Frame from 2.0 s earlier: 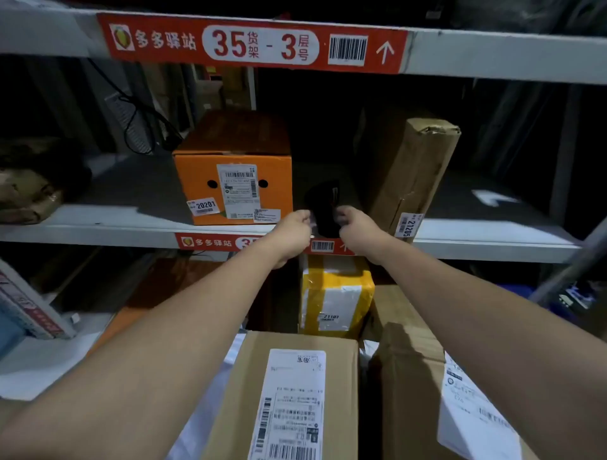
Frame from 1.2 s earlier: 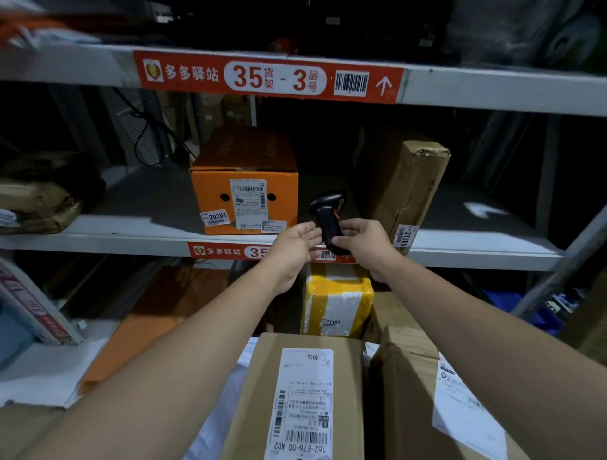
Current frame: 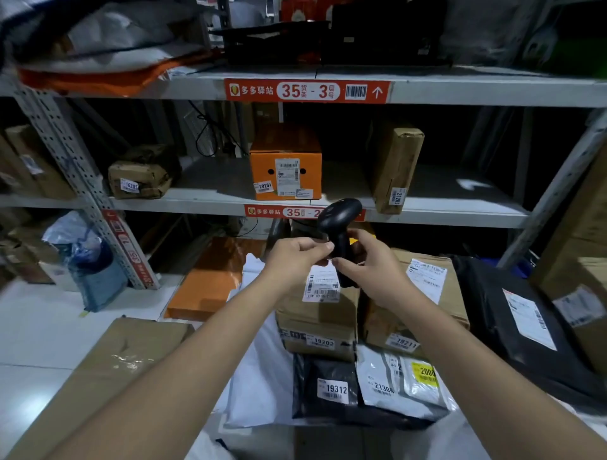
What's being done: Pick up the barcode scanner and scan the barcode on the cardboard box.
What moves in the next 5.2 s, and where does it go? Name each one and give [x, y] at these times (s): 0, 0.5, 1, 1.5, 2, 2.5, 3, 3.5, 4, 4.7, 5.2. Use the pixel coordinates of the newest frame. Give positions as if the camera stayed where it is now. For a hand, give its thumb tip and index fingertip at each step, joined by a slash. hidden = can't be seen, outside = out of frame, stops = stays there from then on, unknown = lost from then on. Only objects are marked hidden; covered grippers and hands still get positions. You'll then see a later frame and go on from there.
black barcode scanner: [340, 232] [367, 247] [365, 250] [361, 257] [367, 256] [371, 262] [354, 274] [353, 276] [352, 278] [353, 245] [338, 240]
cardboard box labeled 19202: [320, 308] [320, 308] [320, 302] [322, 301] [327, 301] [312, 287] [294, 273] [293, 279] [293, 279] [281, 258] [256, 243]
left hand: [331, 244]/[332, 250] [293, 271]/[285, 281] [293, 290]/[295, 311] [294, 290]/[303, 315] [305, 293]/[304, 309] [289, 279]/[288, 290] [274, 260]/[270, 270] [275, 266]/[272, 274] [275, 266]/[271, 274] [253, 248]/[254, 259] [224, 235]/[234, 246]
right hand: [333, 257]/[341, 232] [361, 268]/[357, 250] [357, 258]/[355, 252] [354, 267]/[353, 262] [360, 266]/[358, 260] [362, 270]/[361, 266] [354, 288]/[348, 281] [355, 289]/[349, 283] [354, 291]/[349, 286] [343, 258]/[343, 247] [326, 247]/[330, 241]

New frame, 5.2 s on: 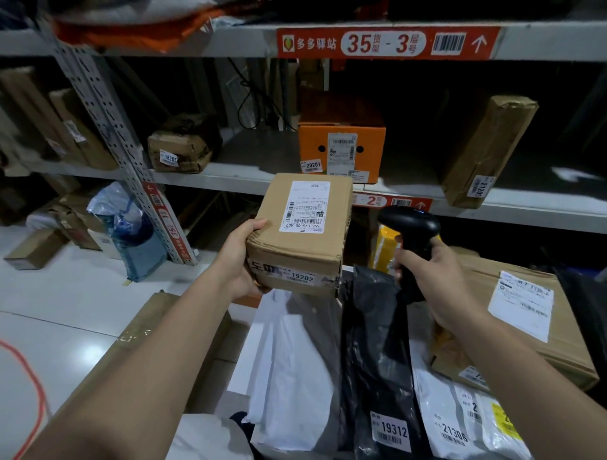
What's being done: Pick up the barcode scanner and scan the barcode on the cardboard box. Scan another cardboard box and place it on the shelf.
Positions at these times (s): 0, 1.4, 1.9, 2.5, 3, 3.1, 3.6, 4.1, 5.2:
black barcode scanner: [412, 243] [278, 170] [268, 155] [269, 150] [262, 150] [264, 150] [265, 147] [277, 152] [496, 265]
cardboard box labeled 19202: [302, 232] [241, 171] [236, 159] [235, 154] [232, 149] [234, 149] [238, 145] [234, 148] [234, 148]
left hand: [269, 224]/[279, 238] [213, 159]/[223, 177] [201, 140]/[217, 157] [220, 147]/[202, 130] [222, 147]/[205, 135] [222, 145]/[208, 133] [220, 146]/[209, 125] [213, 161]/[200, 142] [370, 254]/[357, 232]
right hand: [395, 250]/[401, 243] [267, 171]/[267, 164] [259, 153]/[260, 150] [258, 152]/[262, 149] [251, 150]/[255, 149] [252, 149]/[259, 148] [254, 150]/[259, 148] [266, 156]/[269, 150] [471, 269]/[478, 258]

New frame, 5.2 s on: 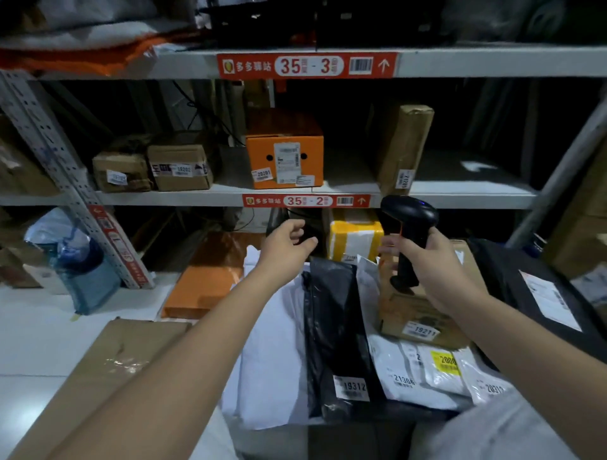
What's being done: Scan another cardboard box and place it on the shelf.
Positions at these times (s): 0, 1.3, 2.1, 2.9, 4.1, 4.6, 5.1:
black barcode scanner: [410, 230] [512, 293] [515, 298] [444, 258] [375, 266] [379, 267] [383, 266]
cardboard box with orange tape labeled 19211: [432, 294] [438, 289] [441, 292] [368, 253] [303, 263] stops
left hand: [315, 238]/[303, 222] [394, 261]/[409, 280] [409, 260]/[412, 279] [337, 247]/[331, 250] [280, 266]/[252, 247] stops
right hand: [393, 237]/[397, 228] [493, 295]/[494, 289] [496, 296]/[496, 289] [428, 265]/[428, 259] [362, 266]/[363, 281] [365, 268]/[367, 279] [369, 266]/[370, 273]

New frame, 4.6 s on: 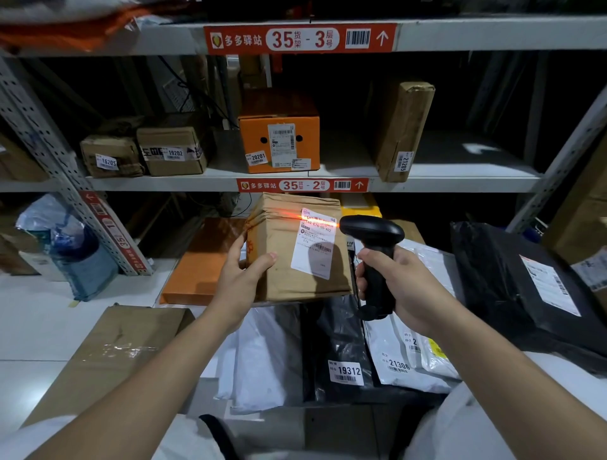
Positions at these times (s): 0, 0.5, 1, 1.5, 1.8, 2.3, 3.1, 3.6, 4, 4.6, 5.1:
black barcode scanner: [376, 252] [380, 252] [379, 264] [382, 264] [381, 261] [363, 245] [301, 211] [265, 195] [252, 176] [258, 178] [263, 176]
cardboard box with orange tape labeled 19211: [299, 248] [299, 248] [292, 240] [292, 239] [291, 238] [282, 232] [231, 206] [203, 182] [197, 151] [203, 154] [208, 146]
left hand: [272, 253]/[248, 231] [273, 251]/[247, 229] [271, 245]/[243, 222] [272, 243]/[242, 222] [266, 241]/[242, 224] [248, 224]/[248, 225] [205, 197]/[203, 202] [177, 165]/[174, 173] [176, 131]/[167, 130] [178, 144]/[179, 141] [189, 128]/[181, 128]
right hand: [361, 254]/[363, 265] [365, 252]/[367, 259] [362, 261]/[364, 269] [367, 261]/[365, 267] [366, 258]/[364, 265] [353, 242]/[350, 237] [290, 211]/[290, 209] [257, 192]/[255, 191] [243, 171]/[241, 172] [249, 175]/[249, 176] [253, 172]/[253, 174]

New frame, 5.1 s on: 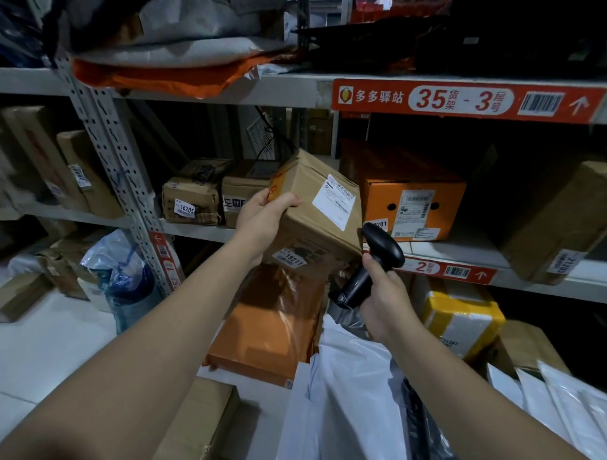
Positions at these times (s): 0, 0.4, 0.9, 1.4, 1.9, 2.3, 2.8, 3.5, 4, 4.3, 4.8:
black barcode scanner: [375, 261] [378, 247] [377, 249] [383, 223] [357, 190] [350, 192] [346, 189] [348, 186] [334, 178] [324, 166] [373, 178]
cardboard box labeled 19202: [247, 188] [247, 188] [247, 188] [247, 188] [247, 188] [271, 190] [270, 190] [264, 190] [265, 190] [265, 190] [264, 196]
cardboard box with orange tape labeled 19211: [313, 216] [319, 210] [333, 215] [330, 214] [330, 214] [327, 213] [325, 214] [326, 214] [318, 206] [313, 198] [324, 197]
left hand: [299, 196]/[284, 191] [340, 181]/[313, 180] [332, 165]/[316, 165] [311, 180]/[308, 182] [292, 190]/[297, 189] [268, 207]/[281, 176] [259, 214]/[278, 177] [255, 203]/[265, 175] [257, 207]/[264, 180] [259, 206]/[265, 179] [277, 229]/[266, 194]
right hand: [363, 255]/[359, 254] [365, 243]/[364, 243] [361, 246]/[361, 246] [361, 231]/[365, 222] [344, 202]/[354, 185] [341, 209]/[348, 189] [340, 204]/[348, 189] [343, 199]/[350, 199] [332, 190]/[340, 185] [332, 187]/[334, 173] [360, 191]/[368, 184]

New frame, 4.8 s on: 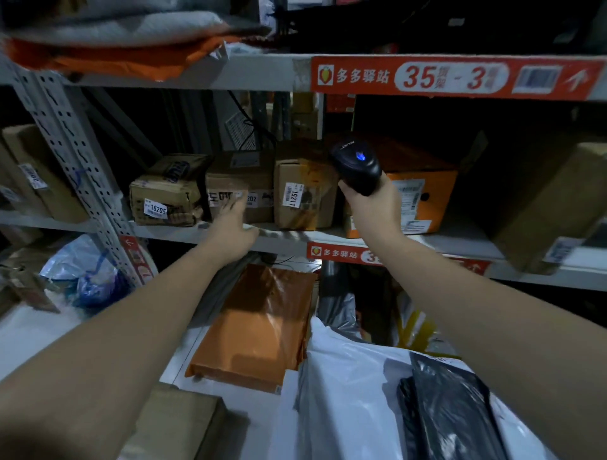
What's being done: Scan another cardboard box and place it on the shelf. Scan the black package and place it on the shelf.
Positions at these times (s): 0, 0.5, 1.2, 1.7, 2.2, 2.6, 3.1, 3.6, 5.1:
black barcode scanner: [358, 167] [466, 206] [459, 202] [433, 207] [445, 214] outside outside outside outside
orange box: [403, 190] [403, 190] [395, 193] [372, 192] stops
left hand: [256, 227]/[244, 189] [315, 257]/[303, 225] [364, 239]/[359, 220] [340, 239]/[337, 223] [349, 254]/[339, 236] [422, 294]/[416, 271] outside/[585, 415] outside outside
right hand: [344, 181]/[352, 173] [444, 220]/[454, 212] [448, 195]/[457, 204] [417, 202]/[424, 209] [426, 215]/[431, 218] [592, 287]/[587, 282] outside outside outside

